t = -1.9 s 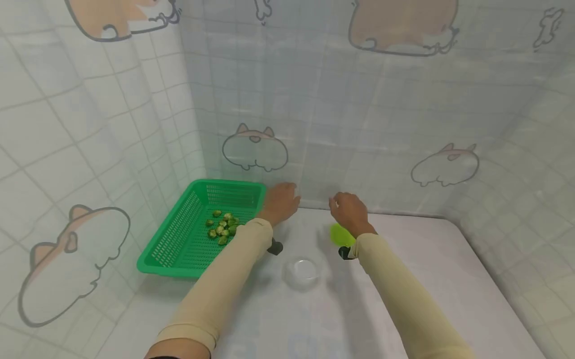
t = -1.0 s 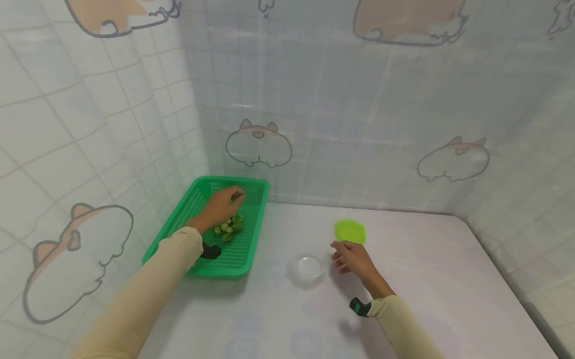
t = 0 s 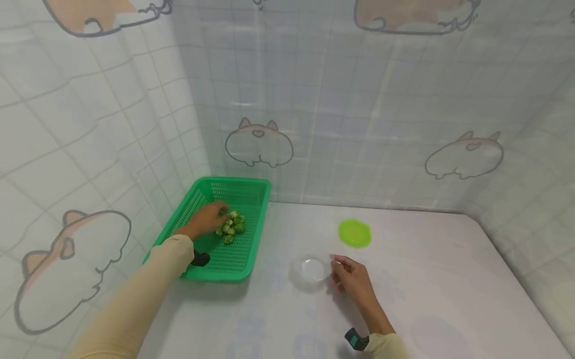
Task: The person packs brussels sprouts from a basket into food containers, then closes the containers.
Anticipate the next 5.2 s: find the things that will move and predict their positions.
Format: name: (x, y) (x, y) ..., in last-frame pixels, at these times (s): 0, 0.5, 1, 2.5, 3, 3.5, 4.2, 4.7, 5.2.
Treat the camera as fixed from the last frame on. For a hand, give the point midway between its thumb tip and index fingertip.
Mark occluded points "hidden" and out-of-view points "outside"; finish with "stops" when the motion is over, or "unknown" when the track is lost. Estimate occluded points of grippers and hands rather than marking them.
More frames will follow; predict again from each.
green brussels sprout: (233, 214) (235, 214) (235, 214) (250, 214) (278, 229) (300, 245) (318, 266) (319, 271) (319, 273)
left hand: (220, 213) (227, 214) (228, 214) (241, 214) (269, 231) (292, 247) (312, 269) (313, 277) (313, 278)

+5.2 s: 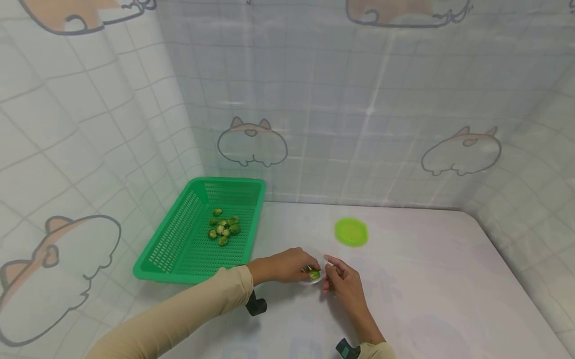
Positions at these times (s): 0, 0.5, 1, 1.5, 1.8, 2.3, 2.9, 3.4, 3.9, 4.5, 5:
green brussels sprout: (213, 234) (213, 234) (213, 234) (213, 234) (213, 234) (213, 234) (213, 234) (213, 233) (213, 233) (211, 226) (218, 221)
left hand: (308, 279) (308, 279) (301, 264) (270, 240) (243, 230) (211, 226) (204, 228) (206, 234) (205, 235) (202, 227) (208, 223)

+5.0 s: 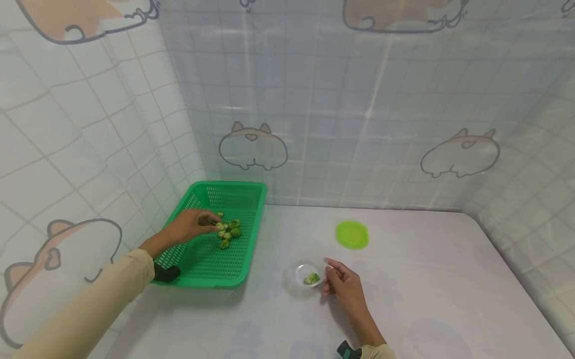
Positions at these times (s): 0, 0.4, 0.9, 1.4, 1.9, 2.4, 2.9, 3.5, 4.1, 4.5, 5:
green brussels sprout: (219, 225) (232, 224) (252, 227) (282, 243) (304, 255) (315, 265) stops
left hand: (210, 227) (223, 227) (243, 231) (273, 246) (296, 258) (308, 270) (311, 271) (310, 272) (309, 269) (307, 264) (300, 255)

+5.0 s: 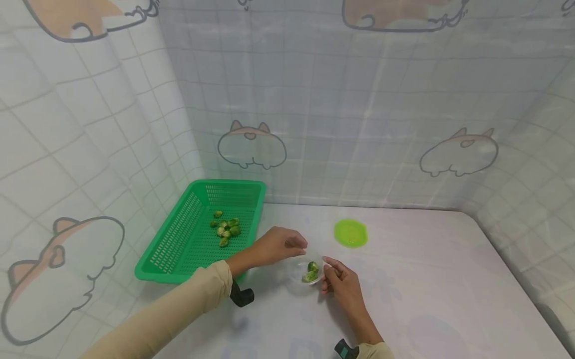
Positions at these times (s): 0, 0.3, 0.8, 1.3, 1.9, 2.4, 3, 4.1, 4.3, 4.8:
small green brussels sprout: (214, 224) (214, 224) (214, 224) hidden hidden hidden (213, 222) (214, 218) (217, 217) (228, 217)
left hand: (298, 252) (289, 243) (268, 234) (244, 229) (222, 222) (208, 217) (206, 221) (206, 219) (207, 218) (218, 219)

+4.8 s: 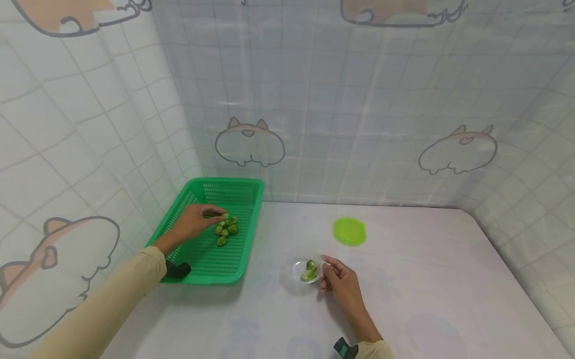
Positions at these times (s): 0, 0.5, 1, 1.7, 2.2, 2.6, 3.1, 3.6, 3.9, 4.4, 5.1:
small green brussels sprout: (226, 215) (233, 218) (243, 221) (271, 231) (289, 244) (302, 254) (315, 267) stops
left hand: (215, 218) (222, 221) (232, 223) (262, 234) (281, 246) (296, 258) (309, 270) (310, 274) (310, 272) (304, 266) (290, 252)

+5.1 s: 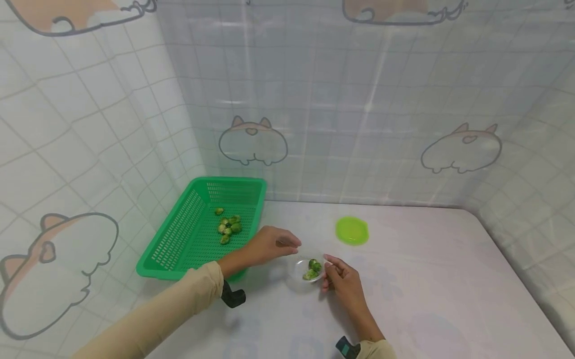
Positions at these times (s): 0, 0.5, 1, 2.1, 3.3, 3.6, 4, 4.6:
pale green brussels sprout: (225, 222) (225, 222) (225, 222) (225, 222) (226, 219) (224, 216) (223, 211) (232, 211)
left hand: (291, 251) (275, 237) (249, 226) (216, 213) (217, 219) (215, 215) (214, 211) (223, 212)

